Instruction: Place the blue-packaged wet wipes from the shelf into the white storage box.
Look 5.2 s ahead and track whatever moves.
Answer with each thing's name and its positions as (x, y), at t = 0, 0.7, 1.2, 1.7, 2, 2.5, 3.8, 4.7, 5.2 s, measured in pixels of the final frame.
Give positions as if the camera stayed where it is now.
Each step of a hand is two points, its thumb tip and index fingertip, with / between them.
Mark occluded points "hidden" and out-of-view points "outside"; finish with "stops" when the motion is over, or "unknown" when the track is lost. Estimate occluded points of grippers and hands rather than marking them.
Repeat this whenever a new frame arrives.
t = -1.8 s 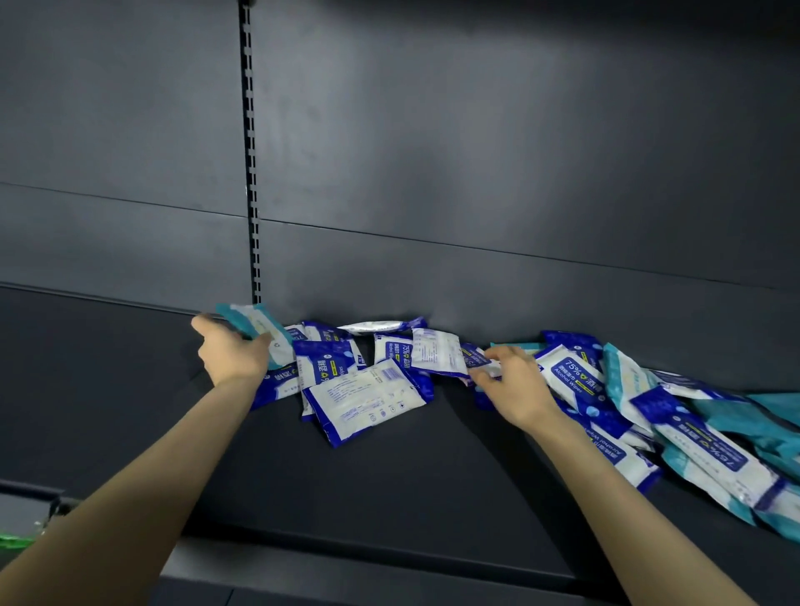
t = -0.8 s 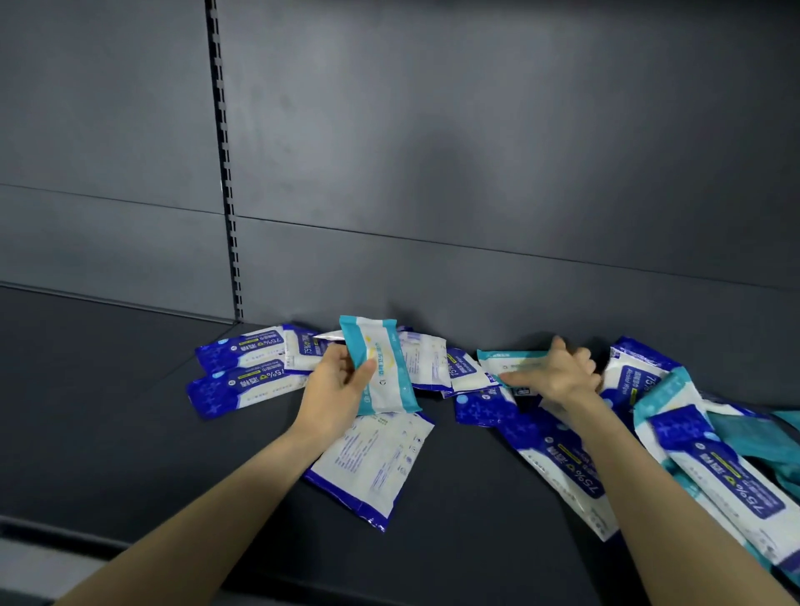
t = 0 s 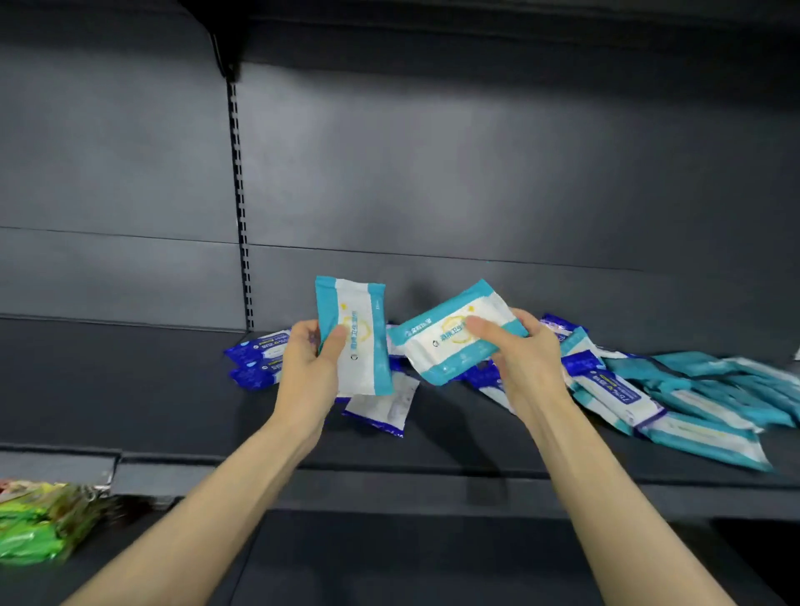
teal and white wipes pack: (354, 336) outside outside outside outside outside hidden hidden hidden
teal and white wipes pack: (456, 332) outside outside outside outside outside stops
bunch of teal wipes packs: (706, 440) (706, 440) (706, 440) (706, 440) (706, 440) (706, 440) (706, 440) (707, 439) (734, 412)
left hand: (339, 324)/(336, 324) outside outside outside outside outside outside/(773, 473) (757, 452)/(701, 413) (770, 394)/(740, 388)
right hand: (465, 321)/(484, 310) outside outside outside outside outside outside (799, 401)/outside (799, 397)/outside

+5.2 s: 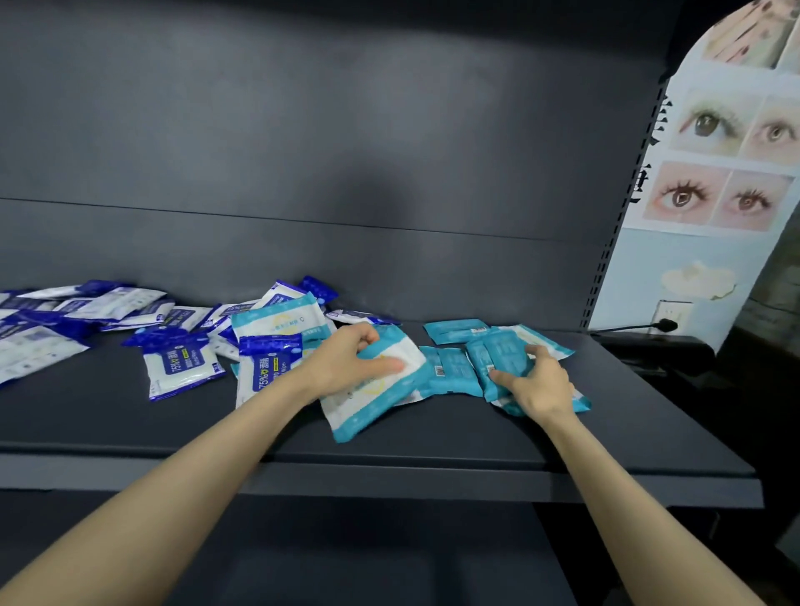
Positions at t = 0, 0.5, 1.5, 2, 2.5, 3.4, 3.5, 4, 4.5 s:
bunch of teal wipes packs: (375, 382) (407, 388) (345, 384) outside hidden outside outside outside outside
bunch of teal wipes packs: (506, 366) (517, 382) (473, 363) (286, 538) outside outside outside outside outside
left hand: (404, 362)/(379, 355) (422, 382)/(372, 352) (361, 370)/(343, 350) outside/(59, 596) unknown
right hand: (489, 366)/(523, 349) (514, 392)/(546, 377) (474, 369)/(499, 348) (285, 535)/(300, 497) outside outside outside outside outside

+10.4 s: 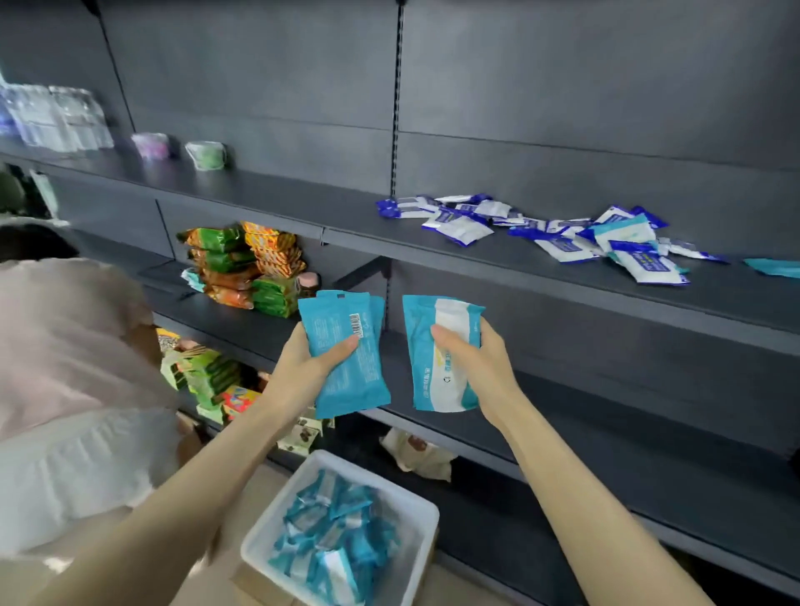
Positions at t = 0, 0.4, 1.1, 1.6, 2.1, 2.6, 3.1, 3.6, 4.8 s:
stack of teal wipes packs: (345, 354) (301, 387) (314, 465) (316, 508) (317, 504) (315, 454) hidden hidden hidden
stack of teal and white wipes packs: (442, 352) (363, 392) (355, 477) (351, 513) (349, 509) (346, 462) hidden hidden hidden
left hand: (356, 336)/(341, 319) (309, 379)/(305, 370) (319, 465)/(314, 457) (321, 506)/(321, 496) (318, 503)/(317, 490) (376, 419)/(383, 405) (525, 337)/(529, 312) (627, 260)/(627, 239) (629, 238)/(613, 234)
right hand: (434, 328)/(440, 318) (366, 382)/(373, 375) (355, 477)/(365, 475) (350, 508)/(365, 505) (351, 510)/(371, 504) (415, 433)/(427, 428) (591, 355)/(602, 340) (697, 279)/(711, 261) (648, 255)/(660, 253)

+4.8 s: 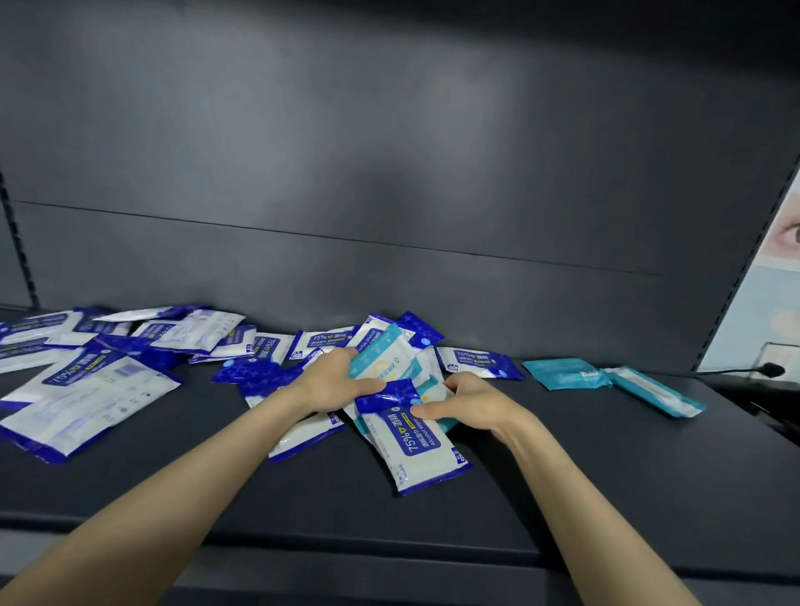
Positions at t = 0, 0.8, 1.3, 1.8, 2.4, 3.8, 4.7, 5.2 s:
bunch of teal and white wipes packs: (390, 360) (374, 358) (253, 485) outside outside outside stops
dark blue alcohol wipes pack: (410, 435) (390, 420) (271, 540) outside outside outside outside outside
left hand: (384, 380)/(368, 369) (368, 364)/(360, 359) (229, 518)/(253, 475) outside outside outside outside outside
right hand: (412, 410)/(428, 397) (400, 376)/(410, 364) (274, 454)/(316, 428) outside outside outside outside outside

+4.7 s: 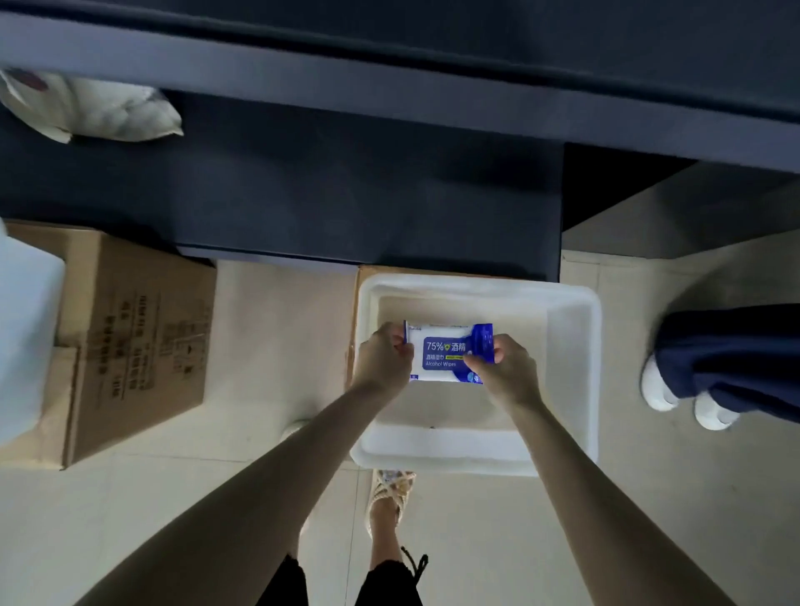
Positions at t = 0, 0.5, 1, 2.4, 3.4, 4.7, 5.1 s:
dark blue alcohol wipes pack: (449, 352) (441, 337) (441, 337) (441, 337) (441, 337) (441, 337) hidden
left hand: (401, 337)/(407, 330) (414, 378)/(412, 356) unknown
right hand: (467, 352)/(477, 343) (485, 376)/(489, 353) unknown

